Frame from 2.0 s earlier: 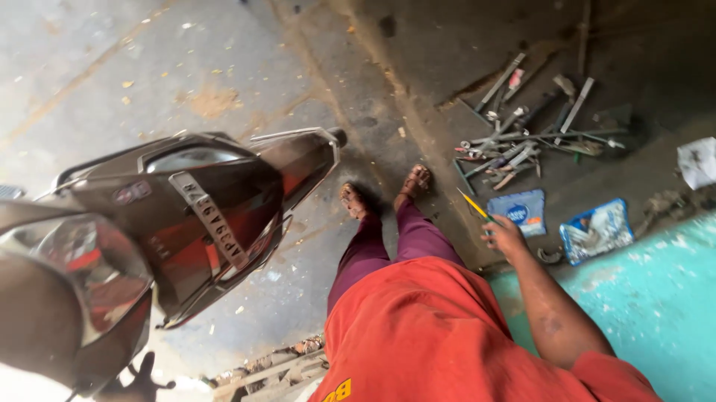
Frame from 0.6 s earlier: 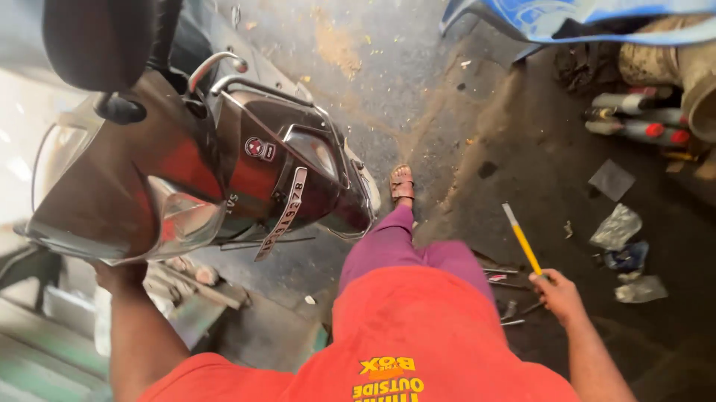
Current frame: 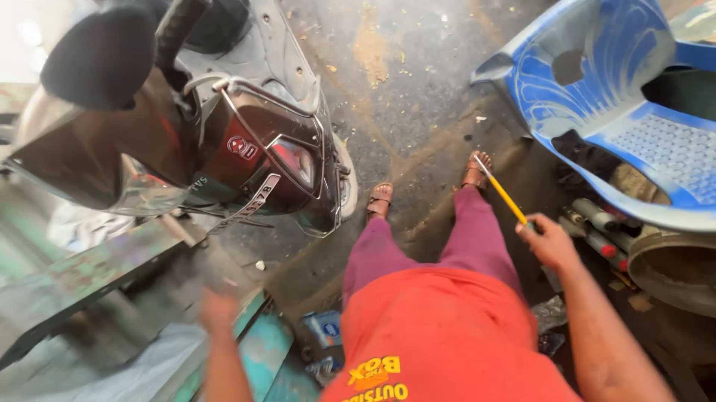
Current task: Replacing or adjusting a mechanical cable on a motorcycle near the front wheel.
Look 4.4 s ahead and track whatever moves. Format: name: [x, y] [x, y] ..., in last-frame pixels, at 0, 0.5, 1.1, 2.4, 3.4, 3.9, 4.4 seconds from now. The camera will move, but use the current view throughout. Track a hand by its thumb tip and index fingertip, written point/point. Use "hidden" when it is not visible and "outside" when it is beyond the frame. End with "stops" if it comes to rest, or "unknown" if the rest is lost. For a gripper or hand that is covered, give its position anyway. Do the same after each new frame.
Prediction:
yellow screwdriver with green handle: [510, 203] [506, 159] [470, 230] [380, 153] stops
left hand: [230, 276]/[206, 278] [305, 337]/[282, 337] [442, 247]/[443, 244] [339, 189]/[329, 187] [334, 193]/[323, 196] stops
right hand: [518, 220]/[522, 216] [516, 182]/[513, 181] [464, 246]/[464, 242] [339, 157]/[339, 151] [339, 164]/[333, 156] [343, 155]/[347, 154] [336, 160]/[335, 159]

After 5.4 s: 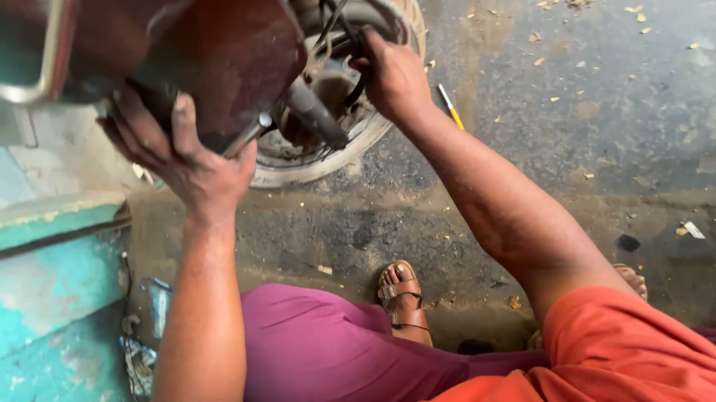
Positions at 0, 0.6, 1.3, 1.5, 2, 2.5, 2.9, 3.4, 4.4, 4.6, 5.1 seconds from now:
yellow screwdriver with green handle: [456, 118] [454, 124] [416, 205] [406, 198] [380, 184] [361, 182] [365, 172] [381, 169] [396, 162] [395, 164] [390, 168]
scooter front wheel with maroon fender: [285, 84] [280, 81] [280, 81] [280, 81] [280, 81] [280, 81] [278, 83] [275, 90] [307, 74] [310, 68] [314, 59]
left hand: [249, 132]/[181, 104] [218, 149]/[127, 119] [410, 159]/[389, 150] [386, 132]/[388, 119] [370, 134]/[371, 123] [353, 141]/[358, 150] [333, 106]/[296, 92] [355, 93]/[330, 86] [350, 65]/[340, 52] [354, 64]/[349, 73] [352, 75]/[345, 91]
right hand: [361, 56]/[364, 38] [438, 124]/[452, 107] [423, 229]/[426, 197] [415, 241]/[420, 213] [398, 214]/[393, 193] [381, 205]/[363, 203] [379, 204]/[368, 201] [406, 186]/[384, 189] [427, 192]/[425, 186] unknown

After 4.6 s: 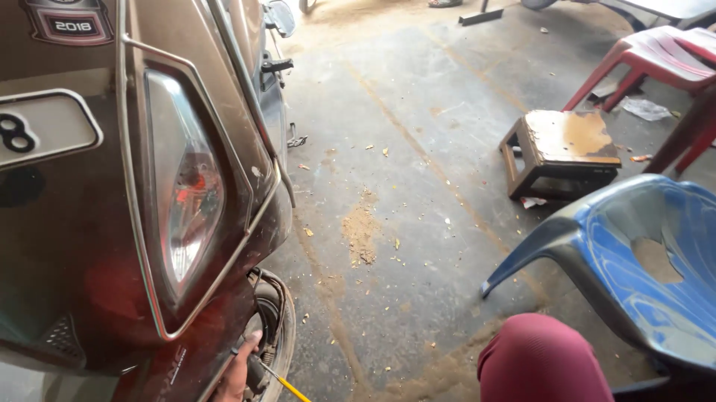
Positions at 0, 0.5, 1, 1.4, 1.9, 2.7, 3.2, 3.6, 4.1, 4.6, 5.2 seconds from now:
yellow screwdriver with green handle: [304, 397] outside outside outside outside outside outside outside outside stops
scooter front wheel with maroon fender: [218, 352] [209, 352] [211, 364] [196, 366] [198, 371] [205, 368] stops
left hand: [257, 334]/[253, 342] [247, 351]/[243, 366] [235, 362]/[244, 361] [244, 366]/[249, 370] [240, 367]/[242, 365] [300, 382]/[297, 393] [299, 384]/[302, 388] [303, 387]/[304, 390] [307, 392]/[307, 396] [301, 393]/[300, 392] [302, 390]/[304, 384]

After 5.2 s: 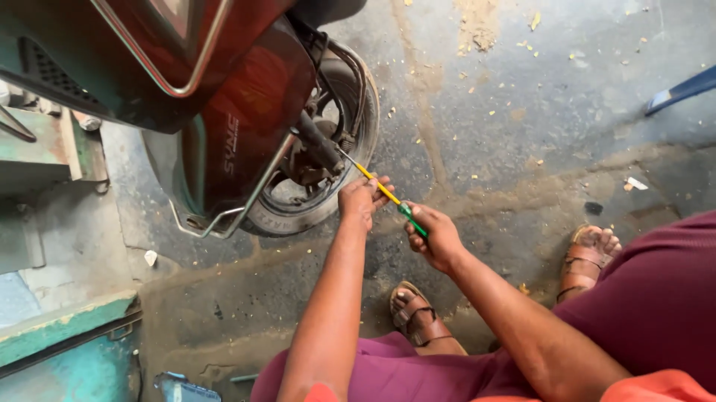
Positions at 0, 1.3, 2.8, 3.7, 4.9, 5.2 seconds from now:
yellow screwdriver with green handle: [387, 193] [386, 201] [375, 177] [375, 181] stops
right hand: [417, 208]/[404, 205] [409, 204]/[393, 218] [398, 209]/[408, 202] [398, 210]/[392, 216] [390, 216]/[399, 205] [393, 203]/[390, 210]

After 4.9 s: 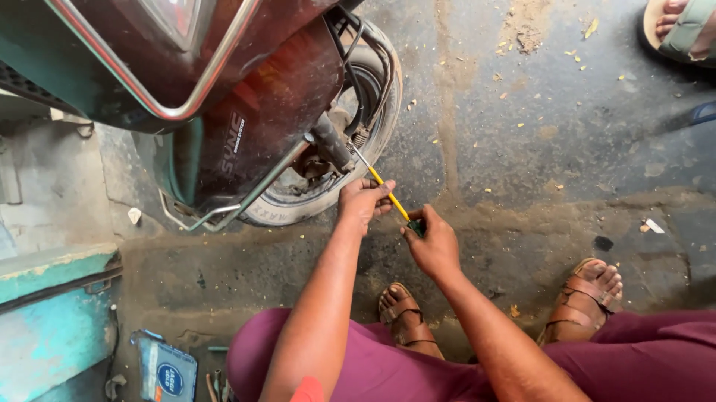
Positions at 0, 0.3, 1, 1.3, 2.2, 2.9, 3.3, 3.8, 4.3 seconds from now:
yellow screwdriver with green handle: [393, 199] [390, 206] [403, 227] [430, 255] hidden hidden [455, 211] stops
left hand: [388, 184]/[385, 184] [384, 184]/[386, 174] [376, 182]/[383, 179] [398, 221]/[397, 209] [388, 225]/[379, 213] [386, 226]/[378, 214] stops
right hand: [399, 228]/[410, 217] [404, 213]/[399, 218] [359, 134]/[362, 141] [355, 141]/[354, 151] [357, 138]/[360, 153] [356, 143]/[360, 152] [357, 142]/[355, 152] [353, 143]/[360, 146] [356, 140]/[356, 149]

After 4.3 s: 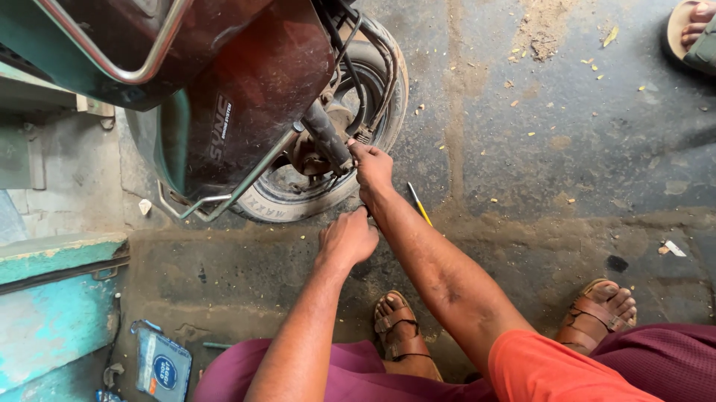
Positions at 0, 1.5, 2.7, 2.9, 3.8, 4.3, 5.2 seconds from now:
small metal screw: hidden hidden [349, 147] [349, 146] [351, 152] [378, 145] hidden
left hand: [371, 230]/[364, 218] [371, 231]/[364, 220] [369, 231]/[364, 219] [369, 229]/[364, 219] [371, 228]/[365, 216] [380, 226]/[373, 213] [343, 161]/[313, 157]
right hand: [351, 140]/[352, 150] [353, 138]/[353, 153] [347, 145]/[352, 152] [347, 144]/[354, 150] [352, 153]/[352, 149] [387, 144]/[390, 140] [396, 152]/[403, 146]

